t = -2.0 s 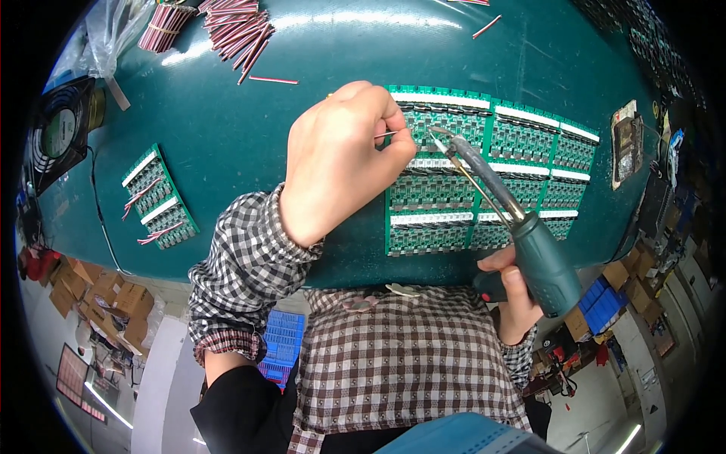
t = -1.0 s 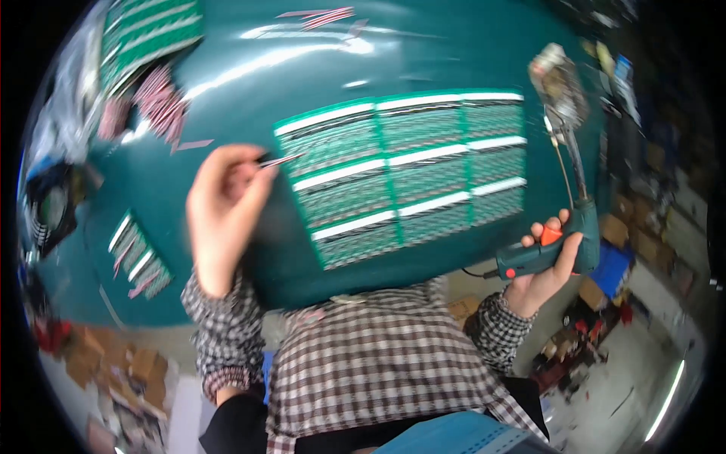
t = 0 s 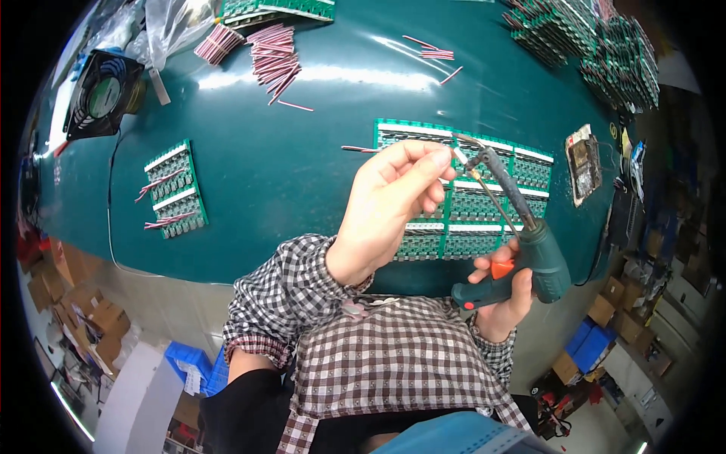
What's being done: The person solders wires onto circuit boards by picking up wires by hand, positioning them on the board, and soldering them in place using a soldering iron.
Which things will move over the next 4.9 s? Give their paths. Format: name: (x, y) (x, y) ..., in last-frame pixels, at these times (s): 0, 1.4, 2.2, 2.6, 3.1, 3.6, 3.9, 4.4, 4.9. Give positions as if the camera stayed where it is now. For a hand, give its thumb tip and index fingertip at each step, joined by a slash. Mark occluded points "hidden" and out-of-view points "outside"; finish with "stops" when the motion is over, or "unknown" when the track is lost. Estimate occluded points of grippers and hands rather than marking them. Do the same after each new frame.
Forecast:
green soldering gun: (538, 244) (544, 244) (541, 222) (514, 189) (537, 200) (544, 240) (534, 239) (531, 239) (514, 241)
short red, white and black wire: (295, 106) (304, 103) (402, 177) (450, 220) (412, 184) (376, 150) (380, 152) (382, 156) (385, 159)
left hand: (442, 158)/(449, 154) (298, 105)/(292, 100) (383, 206)/(401, 191) (414, 236)/(444, 225) (405, 195)/(405, 184) (383, 150)/(379, 144) (389, 152)/(386, 149) (389, 161)/(386, 156) (389, 162)/(386, 158)
right hand: (528, 272)/(511, 238) (536, 265)/(517, 239) (527, 245)/(508, 217) (463, 218)/(483, 185) (500, 220)/(509, 192) (528, 261)/(521, 232) (519, 259)/(513, 231) (516, 260)/(509, 235) (494, 265)/(491, 242)

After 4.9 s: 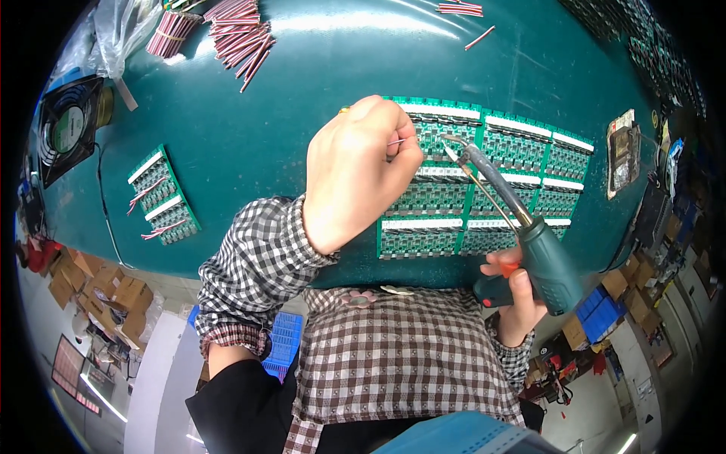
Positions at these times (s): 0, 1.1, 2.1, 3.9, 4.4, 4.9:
green soldering gun: (541, 246) (532, 242) stops
right hand: (515, 274)/(516, 240) (506, 270)/(507, 241) (501, 266)/(501, 244) (506, 268)/(509, 238) (503, 270)/(504, 245) (501, 267)/(502, 246)

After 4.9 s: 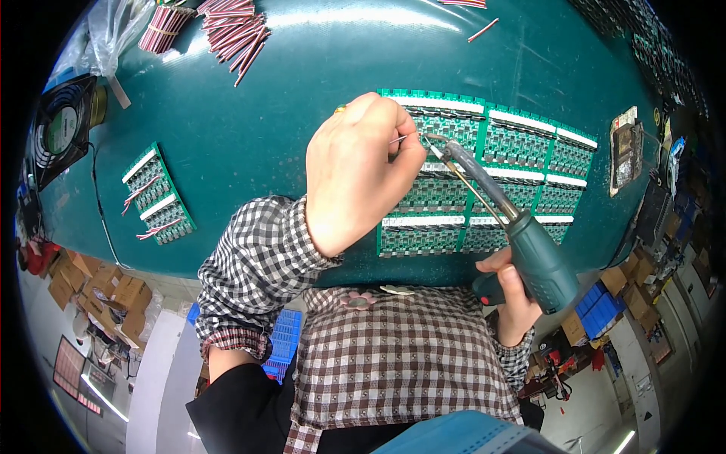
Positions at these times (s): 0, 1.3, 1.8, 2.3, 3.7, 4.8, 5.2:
green soldering gun: (530, 238) (531, 240) (528, 238) (534, 241) (530, 240) (532, 242) (546, 241)
right hand: (504, 266)/(505, 244) (505, 267)/(507, 243) (500, 264)/(499, 247) (506, 268)/(507, 246) (503, 267)/(507, 238) (503, 270)/(511, 238) (518, 266)/(523, 229)

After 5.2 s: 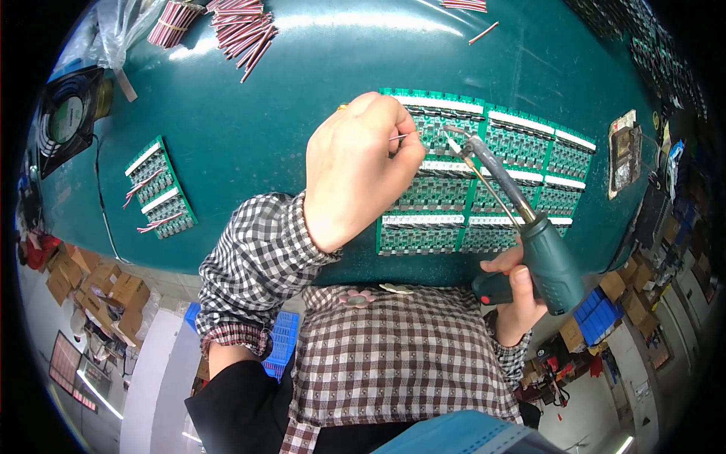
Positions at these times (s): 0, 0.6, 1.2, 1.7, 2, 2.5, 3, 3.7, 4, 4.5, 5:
green soldering gun: (543, 244) (563, 245) (563, 246) (562, 240) (570, 245) (558, 246) (560, 243) (562, 244) (560, 248) (548, 245) (543, 245)
short red, white and black wire: hidden (260, 60) (297, 90) (392, 114) hidden hidden hidden (406, 132) (409, 134) (416, 138) (418, 136)
left hand: (406, 137)/(399, 134) (265, 83)/(253, 81) (290, 101)/(278, 101) (386, 122)/(380, 111) (395, 124)/(392, 118) (410, 138)/(411, 136) (415, 142)/(412, 141) (415, 132)/(412, 128) (417, 133)/(415, 134) (418, 132)/(417, 130) (419, 130)/(419, 128)
right hand: (515, 268)/(521, 233) (541, 266)/(540, 231) (544, 264)/(539, 230) (543, 262)/(538, 230) (553, 266)/(546, 231) (535, 267)/(533, 235) (537, 267)/(538, 232) (545, 264)/(541, 227) (542, 269)/(538, 231) (524, 270)/(521, 247) (513, 273)/(514, 249)

